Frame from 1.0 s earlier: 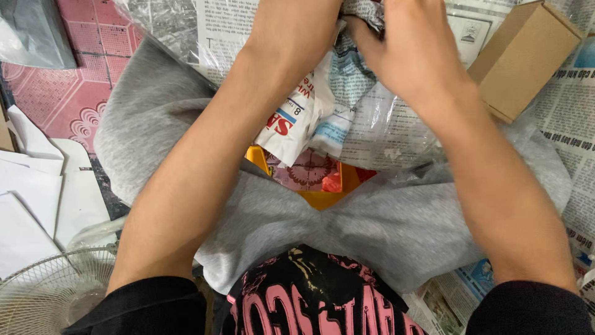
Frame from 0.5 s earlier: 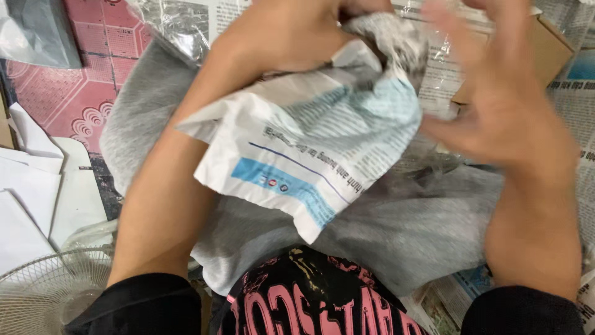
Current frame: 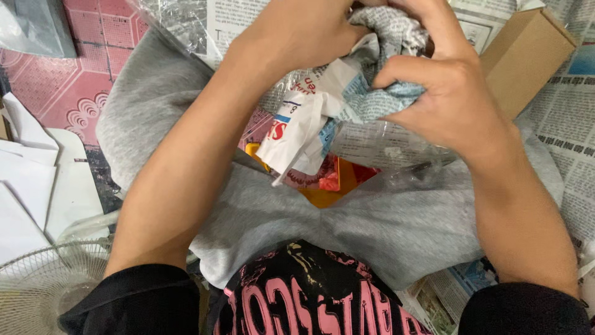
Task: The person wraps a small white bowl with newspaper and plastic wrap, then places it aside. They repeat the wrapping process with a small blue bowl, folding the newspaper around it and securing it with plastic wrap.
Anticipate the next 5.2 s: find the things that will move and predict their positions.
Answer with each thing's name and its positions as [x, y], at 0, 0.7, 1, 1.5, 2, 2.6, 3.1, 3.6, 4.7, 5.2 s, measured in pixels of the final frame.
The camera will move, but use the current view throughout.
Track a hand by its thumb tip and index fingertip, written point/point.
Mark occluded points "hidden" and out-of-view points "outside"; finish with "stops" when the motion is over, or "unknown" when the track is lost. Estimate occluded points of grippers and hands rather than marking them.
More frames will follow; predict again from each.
crumpled newspaper bundle wrapped around a small bowl: [363, 74] [344, 74] [388, 18] outside outside outside [367, 32] [367, 17] [359, 8] [356, 13]
left hand: [355, 31]/[372, 4] [341, 30]/[360, 8] outside [421, 26]/outside outside/[366, 17] outside [360, 86]/[352, 41] [346, 33]/[350, 5] [321, 50]/[345, 29] [315, 29]/[323, 33]
right hand: [363, 113]/[376, 84] [374, 79]/[372, 57] [438, 5]/outside outside [373, 21]/outside [372, 6]/outside [388, 69]/[374, 41] [375, 44]/[379, 23] [362, 58]/[365, 33] [371, 49]/[360, 33]

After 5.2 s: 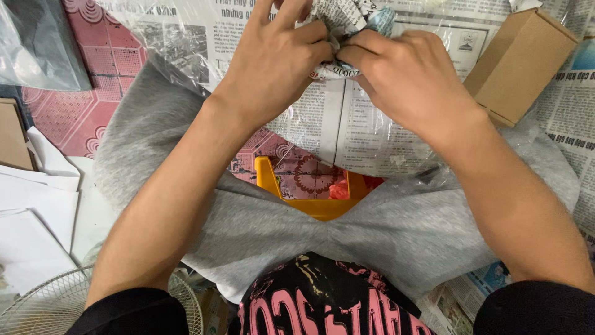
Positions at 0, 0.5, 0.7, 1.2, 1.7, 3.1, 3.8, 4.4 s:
crumpled newspaper bundle wrapped around a small bowl: [344, 39] [348, 30] [348, 36] [362, 28] [362, 20] [360, 28] [360, 31] [358, 23]
left hand: [306, 57]/[314, 59] [305, 57]/[319, 51] [309, 64]/[320, 54] [351, 75]/[347, 67] [310, 56]/[342, 32] [355, 86]/[350, 74] [363, 90]/[345, 79] [361, 80]/[354, 59]
right hand: [361, 71]/[350, 57] [357, 77]/[351, 52] [363, 73]/[353, 53] [386, 82]/[376, 51] [360, 105]/[365, 60] [374, 90]/[357, 26] [372, 91]/[366, 47] [369, 80]/[370, 28]

